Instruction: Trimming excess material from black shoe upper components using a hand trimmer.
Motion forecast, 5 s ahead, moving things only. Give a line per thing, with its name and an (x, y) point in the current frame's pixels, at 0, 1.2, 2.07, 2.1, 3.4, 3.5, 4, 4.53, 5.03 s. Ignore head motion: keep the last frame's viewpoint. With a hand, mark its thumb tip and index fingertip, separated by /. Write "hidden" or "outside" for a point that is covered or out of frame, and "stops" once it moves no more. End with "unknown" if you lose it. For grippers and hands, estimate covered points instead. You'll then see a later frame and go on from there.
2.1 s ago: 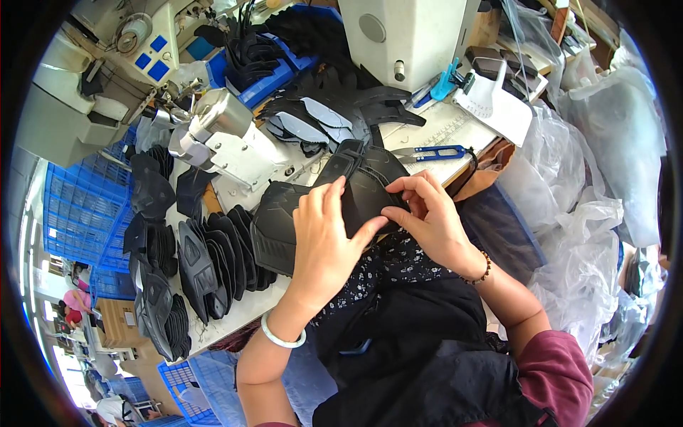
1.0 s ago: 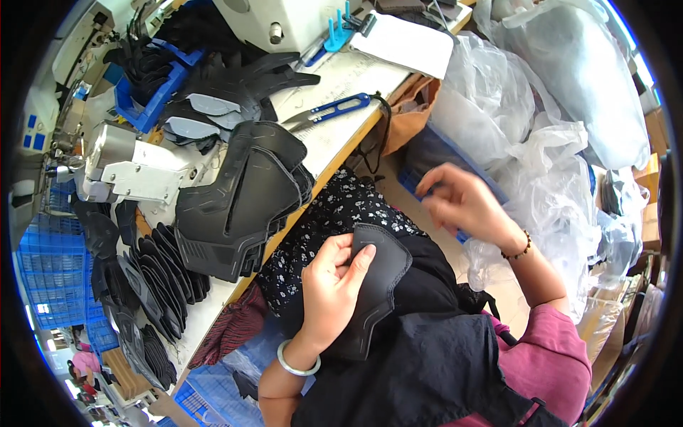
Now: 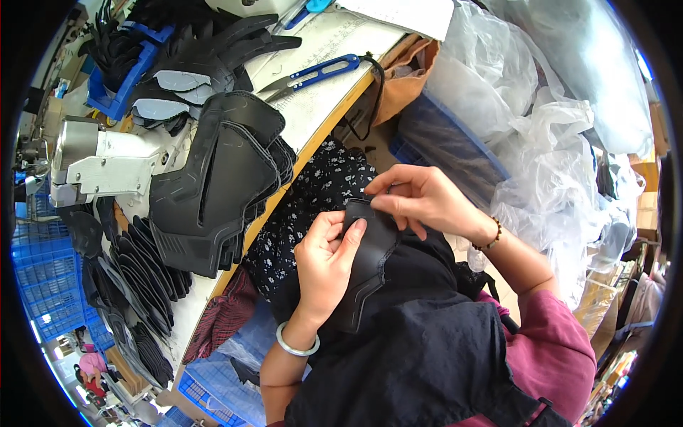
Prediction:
black shoe upper piece: (367, 262) (360, 264) (354, 263) (353, 263) (350, 268) (350, 268) (353, 262) (356, 267) (351, 275)
left hand: (361, 222)/(358, 217) (370, 233)/(368, 226) (341, 218)/(349, 213) (342, 217)/(350, 213) (332, 218)/(339, 212) (330, 219)/(336, 213) (341, 225)/(347, 215) (352, 233)/(358, 222) (347, 260)/(348, 252)
right hand: (380, 198)/(378, 200) (381, 218)/(378, 206) (404, 243)/(406, 217) (384, 261)/(389, 222) (358, 248)/(356, 229) (360, 242)/(360, 230) (362, 209)/(365, 202) (351, 216)/(345, 204) (349, 203)/(342, 194)

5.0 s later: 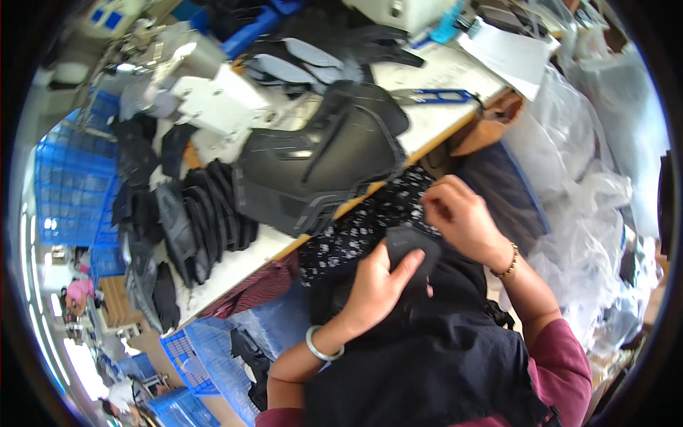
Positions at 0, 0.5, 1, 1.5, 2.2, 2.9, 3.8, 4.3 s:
black shoe upper piece: (414, 272) (67, 170) hidden hidden hidden hidden hidden hidden
black shoe upper piece: (318, 160) (318, 160) (331, 152) (342, 140) (329, 141) (310, 147) (418, 269) (421, 273)
left hand: (416, 257)/(416, 252) (56, 165)/(57, 157) (170, 132)/(176, 110) (355, 137)/(336, 107) (307, 103)/(291, 110) (287, 123)/(260, 126) (413, 221)/(411, 206) (424, 224)/(423, 207)
right hand: (429, 210)/(427, 201) (427, 161)/(435, 136) (384, 140)/(392, 121) (378, 126)/(382, 110) (572, 113)/(566, 127) (437, 197)/(443, 186) (519, 168)/(515, 153) (451, 194)/(460, 180)

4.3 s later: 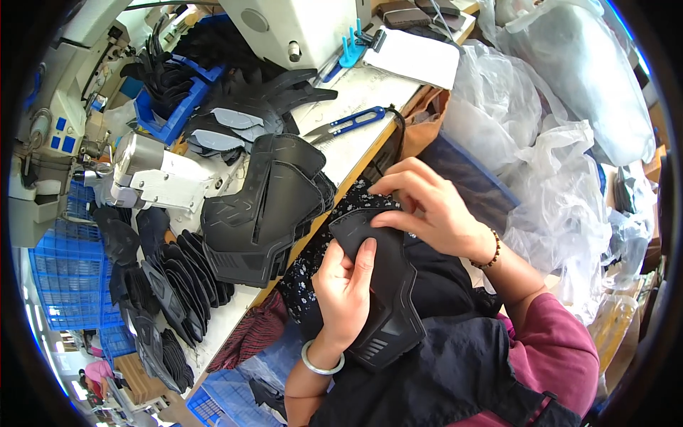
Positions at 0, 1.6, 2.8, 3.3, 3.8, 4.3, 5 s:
black shoe upper piece: (384, 288) (166, 406) hidden hidden hidden hidden hidden
black shoe upper piece: (265, 208) (265, 208) (280, 202) (264, 183) (257, 179) (401, 278) (393, 277)
left hand: (367, 245)/(364, 230) (151, 385)/(122, 377) (270, 183)/(260, 176) (236, 166)/(230, 166) (219, 159)/(213, 166) (403, 253)/(383, 225) (397, 240)/(396, 235)
right hand: (383, 212)/(389, 196) (329, 194)/(346, 174) (285, 166)/(287, 156) (327, 78)/(318, 89) (442, 274)/(437, 280) (412, 228)/(413, 213) (409, 224)/(407, 209)

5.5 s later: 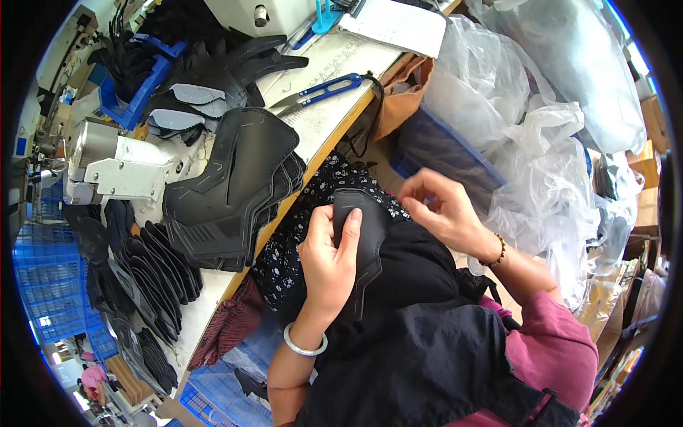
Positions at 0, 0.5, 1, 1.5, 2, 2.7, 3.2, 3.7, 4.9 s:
black shoe upper piece: (363, 251) (363, 245) (364, 241) (360, 236) (365, 241) (359, 244) (362, 248) (362, 245) (331, 297)
left hand: (355, 214)/(349, 217) (350, 211)/(345, 212) (365, 219)/(353, 212) (343, 214)/(335, 210) (352, 212)/(342, 209) (346, 218)/(339, 218) (348, 221)/(341, 220) (352, 226)/(338, 221) (298, 290)/(281, 281)
right hand: (402, 211)/(403, 195) (403, 221)/(397, 224) (383, 251)/(386, 241) (382, 245)/(381, 235) (390, 235)/(385, 240) (380, 223)/(381, 213) (377, 211)/(380, 197) (376, 256)/(380, 249) (369, 222)/(368, 208)

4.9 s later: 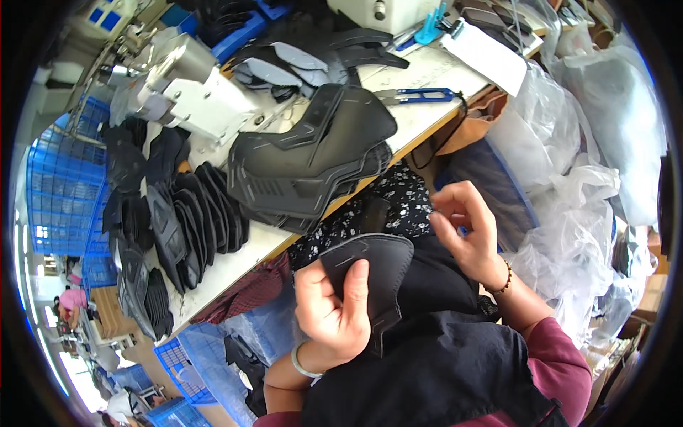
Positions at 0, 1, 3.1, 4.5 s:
black shoe upper piece: (376, 283) (322, 270) hidden hidden
black shoe upper piece: (309, 152) (309, 152) (448, 238) (390, 248)
left hand: (357, 265)/(344, 252) (324, 270)/(306, 258) (453, 226)/(438, 207) (396, 212)/(391, 214)
right hand: (429, 221)/(433, 208) (371, 240)/(373, 235) (541, 157)/(528, 165) (434, 199)/(431, 191)

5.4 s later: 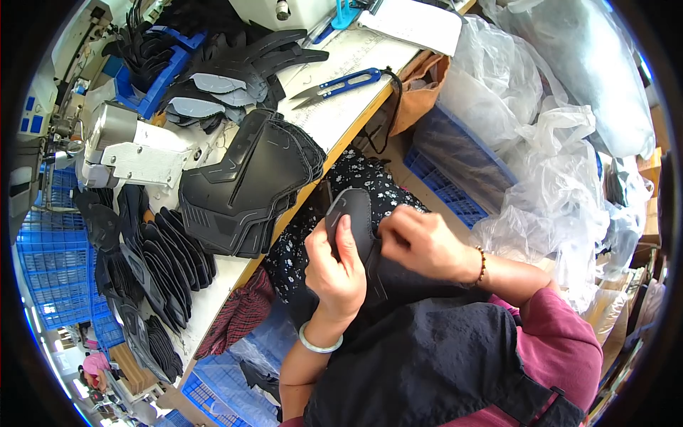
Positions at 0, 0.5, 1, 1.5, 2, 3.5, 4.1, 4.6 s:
black shoe upper piece: (363, 246) (361, 246) (360, 247) (364, 247) (363, 248) (356, 257) (351, 259) (362, 277)
left hand: (340, 222)/(331, 222) (352, 225)/(335, 221) (337, 220)/(327, 216) (343, 222)/(333, 216) (339, 223)/(330, 218) (336, 236)/(327, 234) (328, 235)/(324, 234) (347, 248)/(344, 241)
right hand: (386, 235)/(386, 230) (374, 244)/(377, 235) (388, 232)/(383, 245) (404, 237)/(393, 215) (397, 215)/(397, 204) (382, 207)/(381, 206) (370, 222)/(367, 218) (332, 199)/(337, 225)

